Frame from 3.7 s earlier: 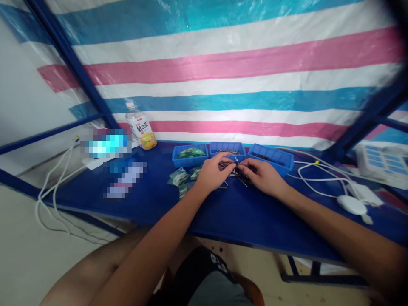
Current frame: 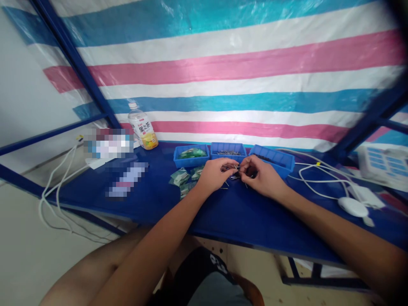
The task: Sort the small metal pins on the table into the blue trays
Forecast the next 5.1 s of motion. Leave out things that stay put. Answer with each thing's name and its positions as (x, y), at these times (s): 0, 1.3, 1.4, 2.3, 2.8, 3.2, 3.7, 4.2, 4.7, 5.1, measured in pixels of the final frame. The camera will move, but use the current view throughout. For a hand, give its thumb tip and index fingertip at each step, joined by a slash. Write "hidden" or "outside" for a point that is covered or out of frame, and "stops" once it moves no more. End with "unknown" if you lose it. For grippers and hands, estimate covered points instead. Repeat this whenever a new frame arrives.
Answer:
left hand: (235, 171)/(239, 165) (233, 170)/(239, 165) (233, 169)/(237, 166) (238, 170)/(235, 161) (237, 167)/(241, 161) (237, 169)/(239, 163) (236, 170)/(231, 165) (237, 166)/(233, 161) (231, 160)/(230, 153) (230, 159)/(229, 153)
right hand: (243, 175)/(242, 168) (240, 173)/(237, 170) (241, 172)/(239, 169) (243, 173)/(239, 171) (246, 169)/(242, 166) (241, 172)/(238, 169) (243, 170)/(237, 160) (240, 172)/(237, 174) (240, 163)/(243, 170) (229, 193)/(218, 179)

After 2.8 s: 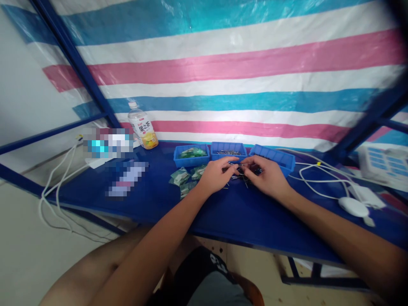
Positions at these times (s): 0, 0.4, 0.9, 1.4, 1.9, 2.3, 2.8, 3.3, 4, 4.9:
left hand: (237, 167)/(241, 160) (237, 168)/(239, 162) (236, 170)/(231, 164) (237, 166)/(233, 161) (232, 160)/(230, 152) (230, 159)/(230, 152) (230, 159)/(229, 152) (230, 159)/(230, 153) (231, 160)/(230, 154) (234, 165)/(238, 162)
right hand: (246, 169)/(242, 165) (241, 172)/(238, 168) (243, 170)/(237, 159) (240, 171)/(238, 174) (240, 163)/(243, 169) (229, 193)/(218, 179) (234, 186)/(220, 181) (236, 179)/(231, 180) (242, 170)/(239, 171) (242, 168)/(240, 166)

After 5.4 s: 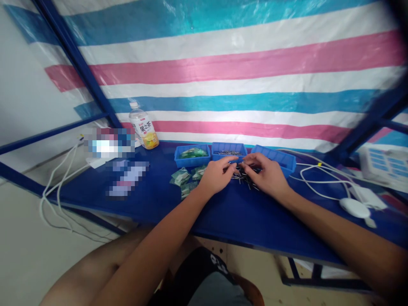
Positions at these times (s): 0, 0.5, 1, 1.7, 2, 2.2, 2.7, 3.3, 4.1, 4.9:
small silver metal pin: (240, 164) (236, 166) (239, 166) (240, 164) (240, 165) (235, 164) (237, 164) (240, 153) hidden hidden
left hand: (236, 166)/(240, 159) (235, 166)/(239, 162) (238, 167)/(234, 166) (237, 165)/(242, 160) (238, 168)/(241, 161) (234, 166)/(235, 162) (236, 166)/(230, 164) (230, 162)/(231, 160) (229, 164)/(232, 162) (230, 165)/(233, 162)
right hand: (244, 166)/(243, 161) (239, 171)/(237, 167) (244, 170)/(242, 168) (245, 169)/(242, 167) (241, 170)/(240, 167) (240, 173)/(235, 167) (242, 169)/(239, 169) (245, 157)/(244, 163) (237, 177)/(231, 176) (243, 169)/(237, 165)

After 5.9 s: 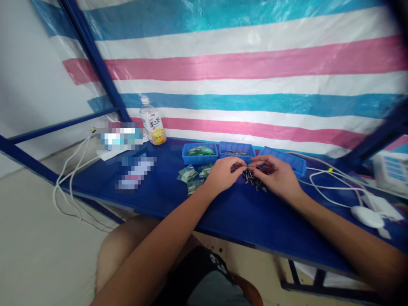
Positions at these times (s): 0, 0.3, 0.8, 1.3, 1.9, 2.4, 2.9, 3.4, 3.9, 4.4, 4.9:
small silver metal pin: (247, 166) (247, 164) (248, 165) (246, 163) (247, 157) hidden hidden hidden hidden hidden hidden
left hand: (245, 167)/(247, 168) (246, 165)/(245, 158) (246, 167)/(251, 161) (244, 168)/(238, 166) (242, 167)/(241, 155) (238, 167)/(240, 164) (237, 167)/(240, 163) (238, 167)/(241, 163) (238, 167)/(241, 164) (242, 170)/(247, 167) (243, 167)/(246, 166)
right hand: (251, 169)/(251, 161) (252, 171)/(244, 160) (252, 169)/(250, 167) (254, 169)/(247, 158) (251, 164)/(249, 168) (247, 168)/(247, 170) (246, 176)/(240, 176) (247, 176)/(243, 175) (247, 176)/(241, 177) (250, 168)/(251, 167) (249, 170)/(249, 170)

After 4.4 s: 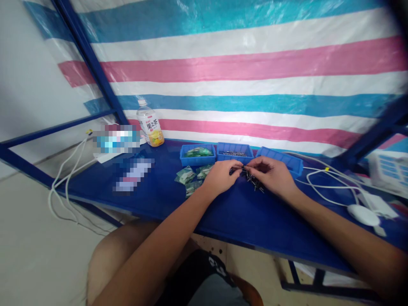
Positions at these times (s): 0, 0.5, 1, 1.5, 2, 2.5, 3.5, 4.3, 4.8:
right hand: (248, 168)/(248, 168) (247, 171)/(247, 170) (251, 174)/(242, 160) (248, 170)/(248, 169) (246, 172)/(244, 170) (250, 173)/(247, 172) (246, 173)/(246, 170) (247, 173)/(243, 174) (245, 174)/(244, 177)

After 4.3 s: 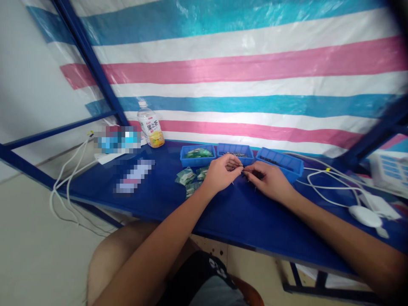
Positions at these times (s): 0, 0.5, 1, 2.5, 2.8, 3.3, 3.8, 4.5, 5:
small silver metal pin: (244, 168) (244, 168) (251, 157) hidden hidden hidden hidden hidden hidden
left hand: (243, 169)/(241, 165) (245, 169)/(241, 163) (243, 179)/(245, 172) (235, 175)/(238, 171) (234, 175)/(238, 171) (235, 175)/(239, 171) (237, 169)/(240, 159) stops
right hand: (247, 174)/(244, 175) (246, 175)/(244, 178) (252, 163)/(250, 171) (248, 160)/(249, 171) (243, 177)/(237, 173) (246, 176)/(241, 176) (249, 172)/(244, 162) (248, 169)/(246, 166) (245, 173)/(242, 168)

